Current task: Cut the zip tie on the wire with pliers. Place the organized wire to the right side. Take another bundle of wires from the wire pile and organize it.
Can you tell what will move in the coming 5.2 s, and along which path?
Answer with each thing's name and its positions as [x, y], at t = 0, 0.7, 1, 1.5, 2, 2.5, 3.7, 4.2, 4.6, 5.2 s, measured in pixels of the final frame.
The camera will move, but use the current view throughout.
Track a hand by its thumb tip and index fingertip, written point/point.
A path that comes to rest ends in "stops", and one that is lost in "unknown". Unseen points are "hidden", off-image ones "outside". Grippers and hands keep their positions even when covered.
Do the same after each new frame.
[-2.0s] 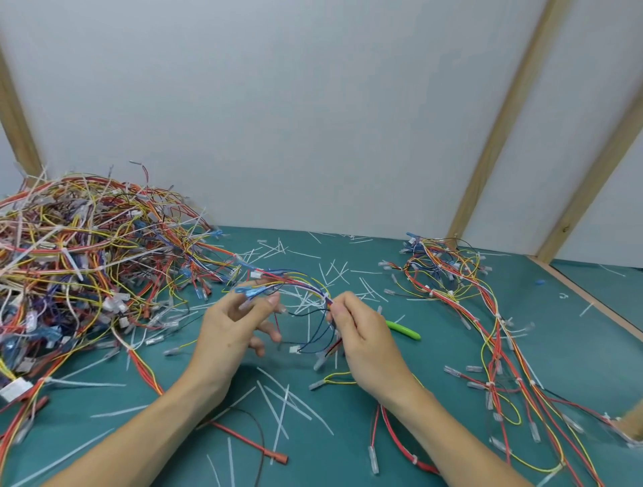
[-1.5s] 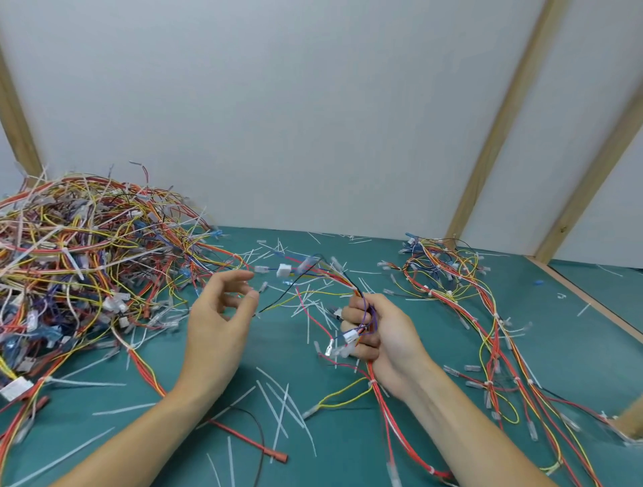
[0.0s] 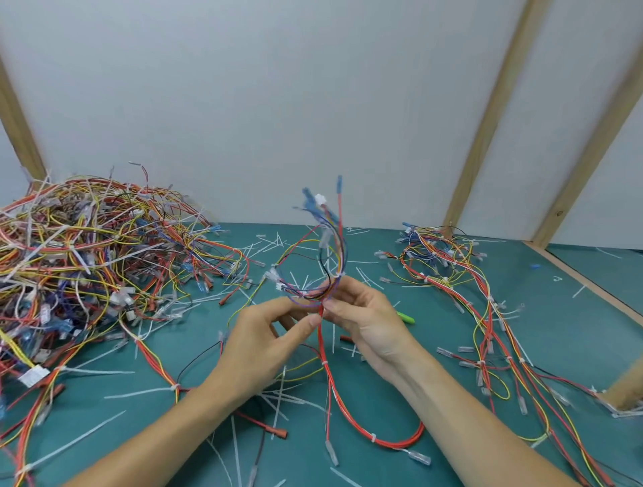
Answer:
red and multicolored wire harness: [323, 326] [304, 350] [306, 342] [305, 316] [385, 282] [460, 303] [472, 256] stops
red and multicolored wire harness: hidden hidden hidden hidden hidden hidden hidden hidden [185, 247] [175, 214]
left hand: [320, 319]/[323, 310] [308, 340]/[328, 331] [313, 359]/[330, 357] [311, 325]/[297, 338] [293, 307]/[305, 300] [287, 310]/[298, 304] [285, 321]/[294, 313] [265, 324]/[251, 331] [269, 318]/[258, 324] [266, 310]/[268, 308]
right hand: [321, 304]/[316, 287] [289, 337]/[327, 249] [301, 341]/[301, 286] [306, 297]/[303, 282] [396, 213]/[381, 213] [476, 248]/[471, 243] [251, 278]/[253, 278] [211, 252]/[207, 221] [188, 270]/[210, 267] [225, 207]/[222, 221]

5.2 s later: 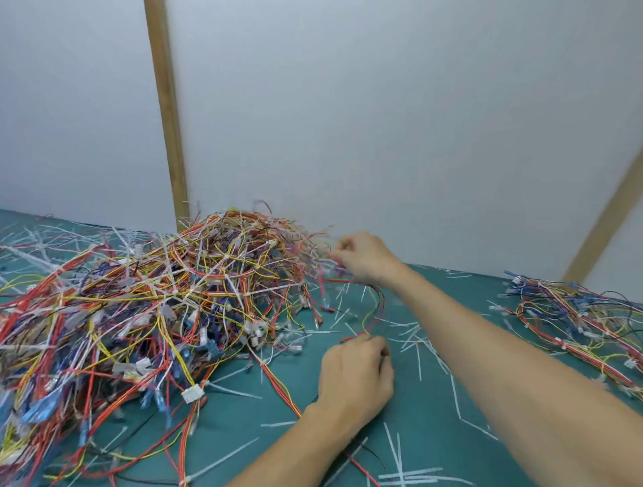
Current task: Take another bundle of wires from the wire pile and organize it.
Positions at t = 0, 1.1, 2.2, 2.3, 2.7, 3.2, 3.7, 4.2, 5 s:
red and multicolored wire harness: [301, 246] [368, 249] [376, 247] [379, 249] [382, 254] [380, 269] [363, 261] [380, 210] [399, 208]
left hand: [385, 355]/[384, 352] [376, 334]/[369, 313] [386, 280]/[388, 271] [386, 276]/[382, 275] [382, 270]/[392, 267] [333, 303]/[348, 327] [337, 249]/[366, 238] [314, 291]/[299, 294] [320, 186]/[322, 191]
right hand: [346, 243]/[342, 257] [440, 285]/[439, 282] [414, 279]/[408, 282] [419, 282]/[413, 286] [418, 292]/[404, 284] [474, 271]/[479, 260] [383, 285]/[391, 292] [440, 207]/[436, 214] [449, 235]/[448, 238]

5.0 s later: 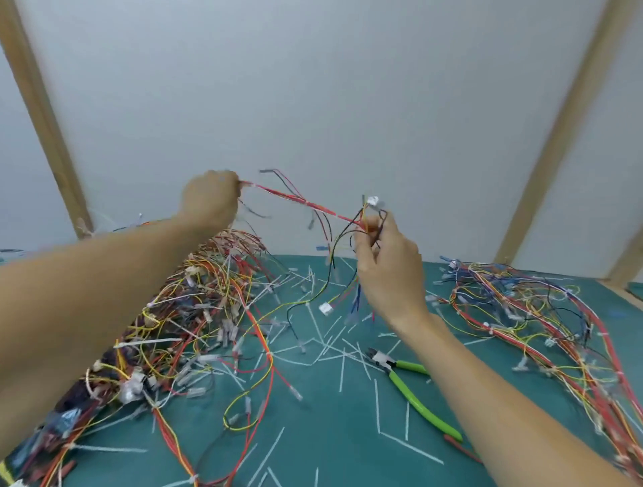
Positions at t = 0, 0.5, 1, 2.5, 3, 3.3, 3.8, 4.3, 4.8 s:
red and multicolored wire harness: [311, 205] [365, 229] [512, 265] [334, 361] [339, 358] [341, 356] [338, 374] [358, 371] [371, 360]
left hand: [227, 186]/[232, 190] [309, 220]/[294, 222] [331, 330]/[332, 337] [314, 305]/[323, 314] unknown
right hand: [360, 232]/[359, 235] [460, 248]/[456, 249] [465, 206]/[449, 191] [343, 331]/[350, 349] [379, 276]/[366, 281] [326, 320]/[339, 334] [326, 328]/[319, 320] [327, 326]/[328, 330] [356, 297]/[353, 303]

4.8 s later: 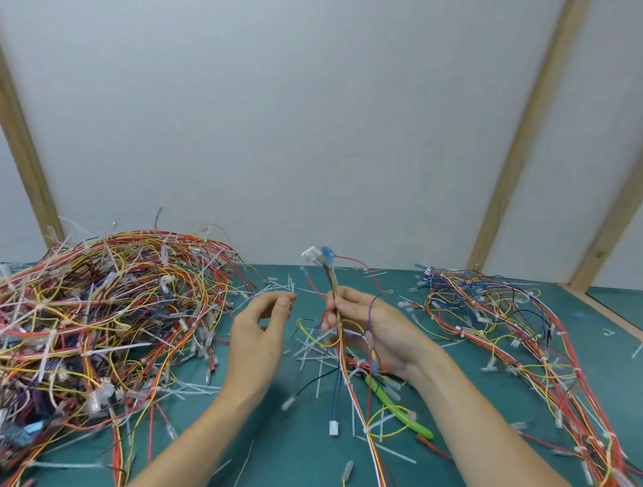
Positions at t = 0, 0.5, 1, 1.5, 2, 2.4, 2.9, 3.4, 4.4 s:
red and multicolored wire harness: [344, 362] [372, 352] [392, 336] [386, 342] [361, 348] [334, 344] [317, 341] [333, 334] [345, 314]
left hand: [286, 297]/[298, 298] [324, 312]/[326, 345] [283, 293]/[283, 308] [321, 326]/[314, 284] [378, 376]/[367, 394] [342, 338]/[336, 355] [322, 322]/[328, 338] [342, 322]/[348, 342] [362, 331]/[356, 332]
right hand: [330, 301]/[326, 307] [371, 280]/[374, 283] [399, 266]/[406, 271] [393, 272]/[391, 272] [373, 269]/[365, 260] [360, 275]/[344, 269] [316, 303]/[312, 334] [325, 298]/[320, 307] [342, 274]/[326, 283]

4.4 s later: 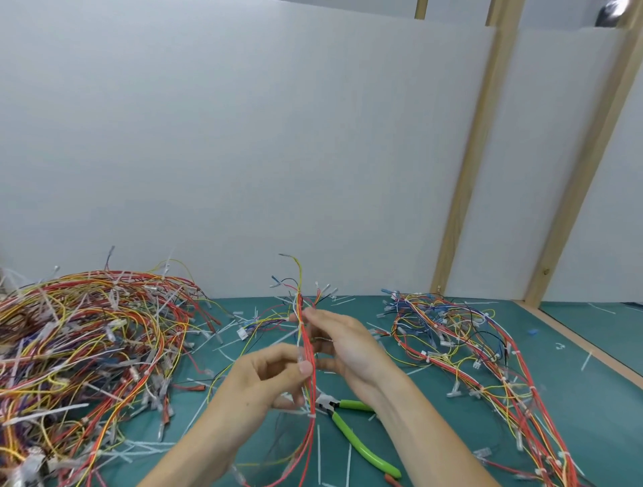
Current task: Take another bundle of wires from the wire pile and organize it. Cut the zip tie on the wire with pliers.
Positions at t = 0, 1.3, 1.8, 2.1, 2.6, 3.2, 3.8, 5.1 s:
red and multicolored wire harness: [305, 351] [292, 333] [319, 322] [227, 420] [216, 436] [242, 421] [295, 380] [339, 338]
green-handled cutting pliers: [350, 422] [350, 422] [350, 422] [350, 422] [350, 422] [347, 332] [321, 330] [341, 320]
left hand: [321, 370]/[316, 370] [290, 349]/[296, 350] [263, 386]/[289, 356] [243, 333]/[275, 356] [240, 364]/[253, 357] [261, 383]/[269, 359] [300, 364]/[292, 332] [299, 376]/[303, 357]
right hand: [302, 309]/[286, 320] [283, 328]/[275, 340] [310, 296]/[301, 320] outside [364, 426]/[367, 408] [354, 336]/[345, 337] [318, 312]/[306, 326] [338, 286]/[333, 281]

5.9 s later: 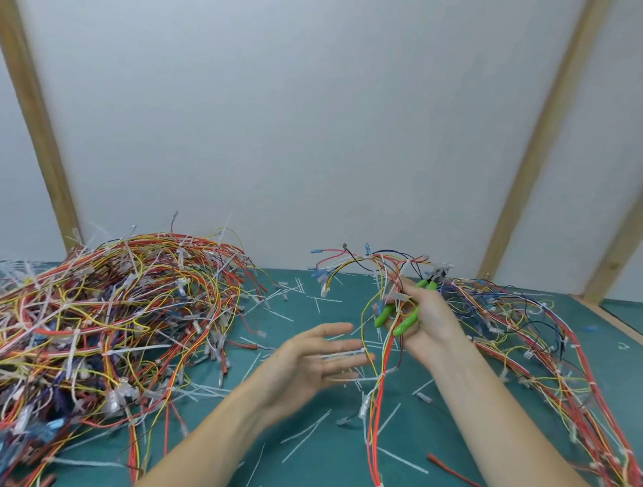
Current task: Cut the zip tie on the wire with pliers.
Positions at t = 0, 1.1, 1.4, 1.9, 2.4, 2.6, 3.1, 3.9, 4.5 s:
red and multicolored wire harness: [394, 326] [355, 362] [365, 356] [362, 372] [361, 376] [359, 377] [361, 372] [360, 371] [361, 376]
green-handled cutting pliers: [412, 301] [429, 257] [379, 282] [372, 308] [369, 312] [380, 309] [384, 323] [380, 322] [371, 332]
left hand: [344, 350]/[357, 333] [308, 296]/[312, 292] [337, 302]/[318, 266] [325, 314]/[336, 318] [308, 310]/[313, 315] [307, 310]/[308, 313] [301, 306]/[298, 309] [307, 306]/[303, 306] [302, 303]/[306, 308]
right hand: [393, 280]/[388, 280] [394, 275]/[391, 279] [337, 306]/[339, 307] [328, 312]/[330, 318] [329, 303]/[329, 320] [353, 298]/[335, 320] [345, 311]/[340, 333] [348, 319]/[352, 337] [347, 315]/[342, 338]

